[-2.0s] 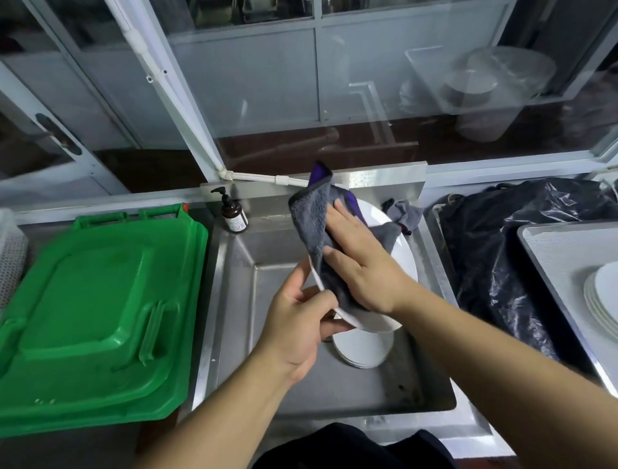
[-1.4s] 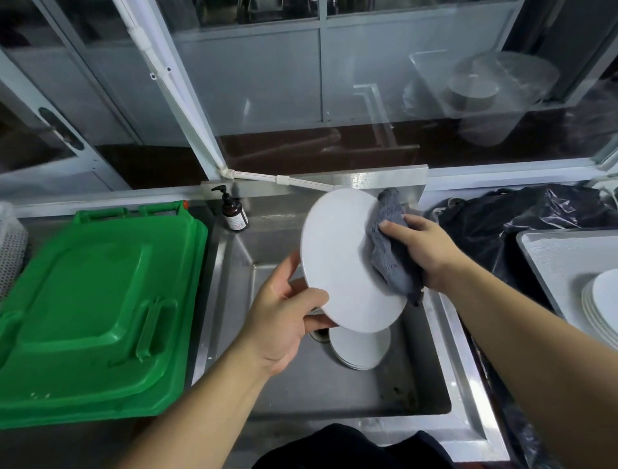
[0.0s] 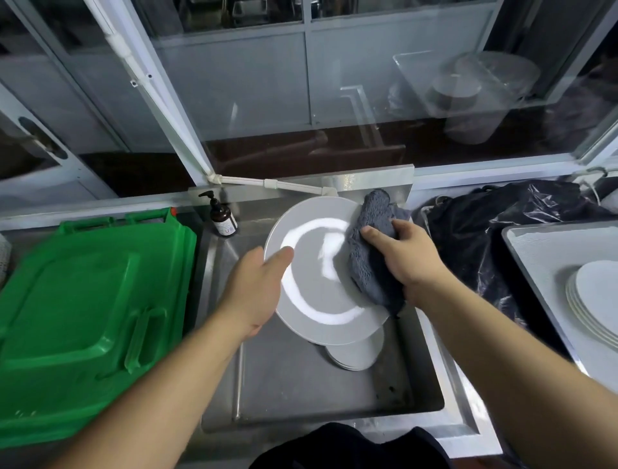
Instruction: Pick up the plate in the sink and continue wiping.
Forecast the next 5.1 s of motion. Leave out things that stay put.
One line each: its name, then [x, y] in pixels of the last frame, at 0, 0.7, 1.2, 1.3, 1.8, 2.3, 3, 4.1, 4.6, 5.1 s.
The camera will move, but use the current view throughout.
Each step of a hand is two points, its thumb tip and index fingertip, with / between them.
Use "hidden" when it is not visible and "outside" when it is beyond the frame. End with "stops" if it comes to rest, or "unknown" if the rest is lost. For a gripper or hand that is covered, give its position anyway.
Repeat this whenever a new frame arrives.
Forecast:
white round plate: [328, 271] [334, 270] [336, 262] [335, 252] [346, 283] [340, 251] [341, 245] [336, 258] [338, 256] [366, 284]
gray and purple drying cloth: [376, 253] [386, 264] [379, 264] [370, 277] [392, 260] [375, 281] [383, 262] [372, 283] [380, 269] [347, 276]
left hand: [291, 247]/[292, 257] [305, 262]/[302, 266] [303, 245]/[299, 274] [301, 246]/[305, 275] [312, 251]/[321, 257] [305, 244]/[309, 266] [304, 234]/[310, 260] [305, 254]/[317, 250] [315, 274]/[327, 256] [330, 294]/[334, 253]
right hand: [361, 228]/[364, 235] [376, 238]/[375, 245] [378, 237]/[372, 242] [371, 251]/[364, 255] [375, 237]/[377, 241] [379, 249]/[373, 259] [385, 229]/[379, 239] [380, 252]/[375, 265] [377, 247]/[386, 242] [331, 275]/[323, 248]

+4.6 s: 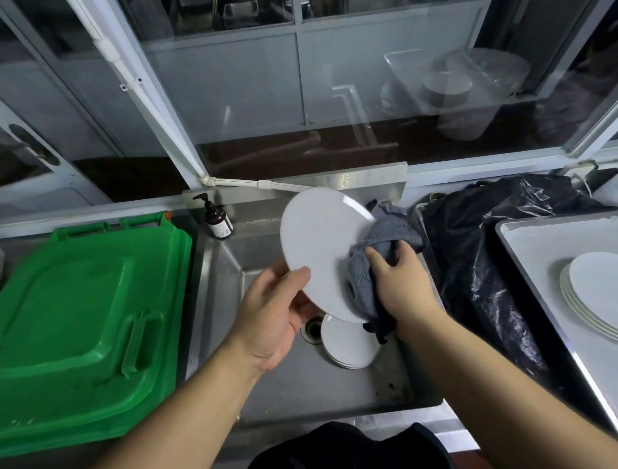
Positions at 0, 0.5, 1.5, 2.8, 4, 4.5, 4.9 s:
white round plate: [331, 254] [360, 281] [354, 286] [339, 260] [348, 262] [344, 262] [301, 247]
gray and purple drying cloth: [374, 266] [340, 273] [354, 255] [372, 280] [383, 323] [381, 322] [400, 285]
left hand: [308, 273]/[320, 255] [324, 292]/[327, 251] [325, 302]/[326, 248] [315, 286]/[326, 284] [283, 300]/[324, 258] [271, 250]/[299, 251] [260, 255]/[264, 239]
right hand: [370, 244]/[379, 239] [325, 273]/[316, 247] [336, 235]/[336, 219] [381, 244]/[378, 262] [391, 244]/[360, 243] [389, 246]/[357, 243] [415, 237]/[386, 243]

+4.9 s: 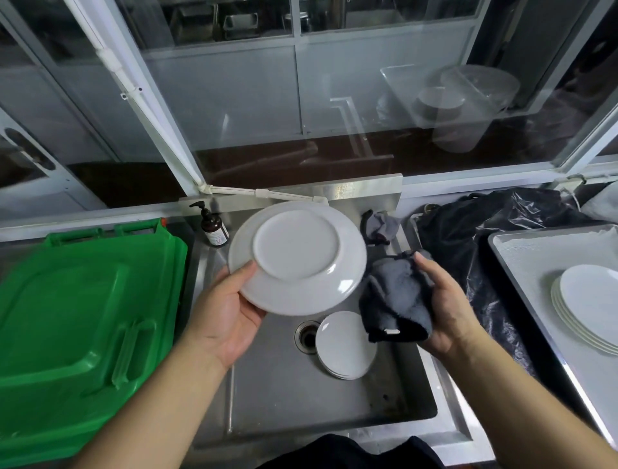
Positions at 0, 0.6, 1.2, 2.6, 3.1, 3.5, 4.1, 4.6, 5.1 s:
white round plate: [297, 258] [309, 272] [326, 249] [327, 277] [329, 253] [338, 282] [332, 250] [332, 270] [329, 262]
gray and purple drying cloth: [396, 297] [405, 286] [379, 279] [403, 277] [389, 280] [412, 275] [389, 283] [400, 266] [393, 281]
left hand: [257, 265]/[261, 250] [268, 280]/[273, 253] [304, 270]/[296, 247] [275, 243]/[296, 237] [299, 254]/[300, 238] [287, 244]/[310, 241] [305, 253]/[318, 244] [287, 243]/[302, 233] [305, 269]/[309, 257]
right hand: [411, 249]/[382, 255] [404, 259]/[386, 258] [383, 241]/[359, 244] [391, 246]/[368, 249] [388, 246]/[361, 246] [398, 243]/[374, 249] [392, 247]/[366, 246] [394, 232]/[371, 237] [388, 247]/[363, 250]

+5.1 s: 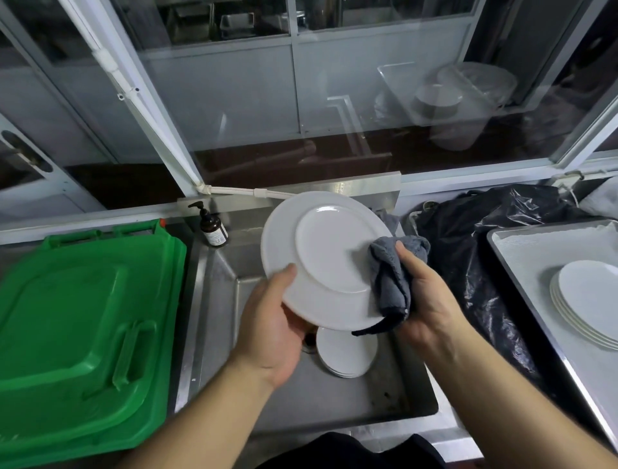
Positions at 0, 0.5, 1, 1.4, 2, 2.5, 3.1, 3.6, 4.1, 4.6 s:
white round plate: [328, 260] [327, 261] [331, 270] [323, 257] [362, 303] [325, 262] [370, 295] [355, 263] [352, 267] [349, 298]
gray and purple drying cloth: [392, 278] [393, 270] [403, 283] [379, 291] [358, 286] [360, 290] [365, 275] [381, 276] [408, 304] [412, 332]
left hand: [304, 267]/[308, 255] [288, 257]/[301, 246] [294, 272]/[308, 259] [306, 274]/[314, 253] [337, 302]/[351, 290] [326, 287]/[339, 270] [353, 315]/[368, 297] [347, 321]/[365, 302] [360, 319]/[366, 269] [293, 300]/[313, 290]
right hand: [387, 245]/[362, 247] [386, 236]/[358, 241] [386, 248]/[364, 255] [374, 259]/[376, 254] [329, 258]/[317, 238] [353, 251]/[350, 256] [340, 247]/[331, 227] [370, 214]/[354, 238] [395, 270]/[384, 271] [394, 300]/[394, 295]

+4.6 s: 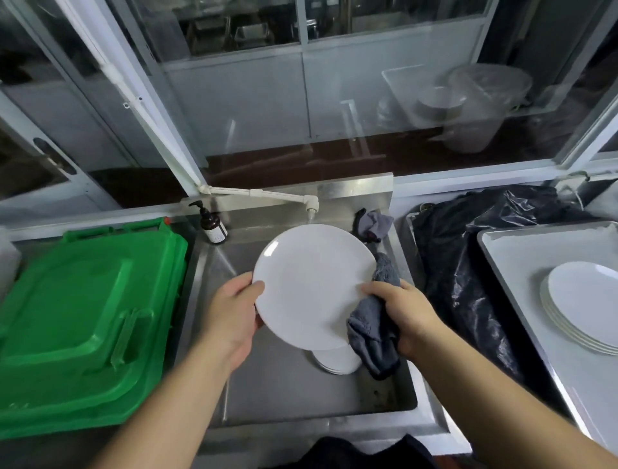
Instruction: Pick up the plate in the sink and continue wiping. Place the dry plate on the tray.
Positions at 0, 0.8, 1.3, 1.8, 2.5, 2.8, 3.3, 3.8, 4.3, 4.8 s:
white round plate: [315, 287] [401, 432] outside hidden hidden hidden outside outside outside [607, 324]
gray and purple drying cloth: [375, 322] outside outside hidden hidden hidden hidden outside outside outside
left hand: [262, 288]/[278, 278] [333, 388]/[352, 391] outside unknown
right hand: [358, 291]/[361, 287] outside outside unknown

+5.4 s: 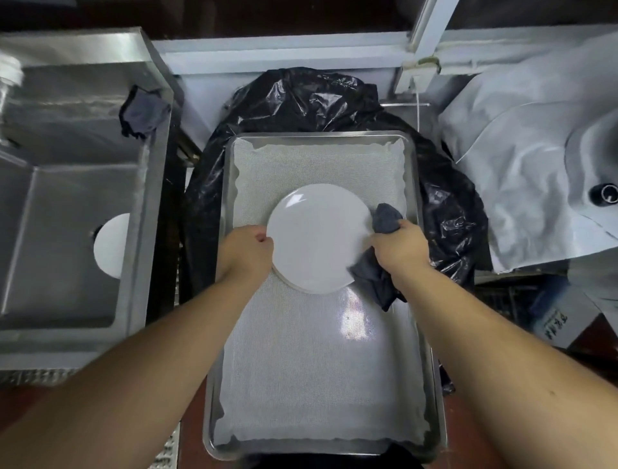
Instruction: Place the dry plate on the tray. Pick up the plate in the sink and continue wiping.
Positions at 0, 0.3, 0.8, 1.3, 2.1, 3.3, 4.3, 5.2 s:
gray and purple drying cloth: [377, 263] [375, 262] [407, 276] [301, 373] outside [64, 290] [131, 275] [23, 280]
white round plate: [115, 245] [115, 245] [115, 245] [115, 245] [115, 245] [115, 245] [117, 240] outside
left hand: [261, 244]/[269, 252] [261, 243]/[272, 251] [234, 295]/[238, 279] [136, 419]/[139, 382] outside outside/[8, 277] [101, 255]/[100, 255] outside
right hand: [377, 238]/[378, 234] [373, 239]/[376, 231] [400, 252]/[408, 254] [283, 349]/[286, 335] outside [62, 264]/[78, 261] [129, 263]/[142, 259] [30, 263]/[31, 255]

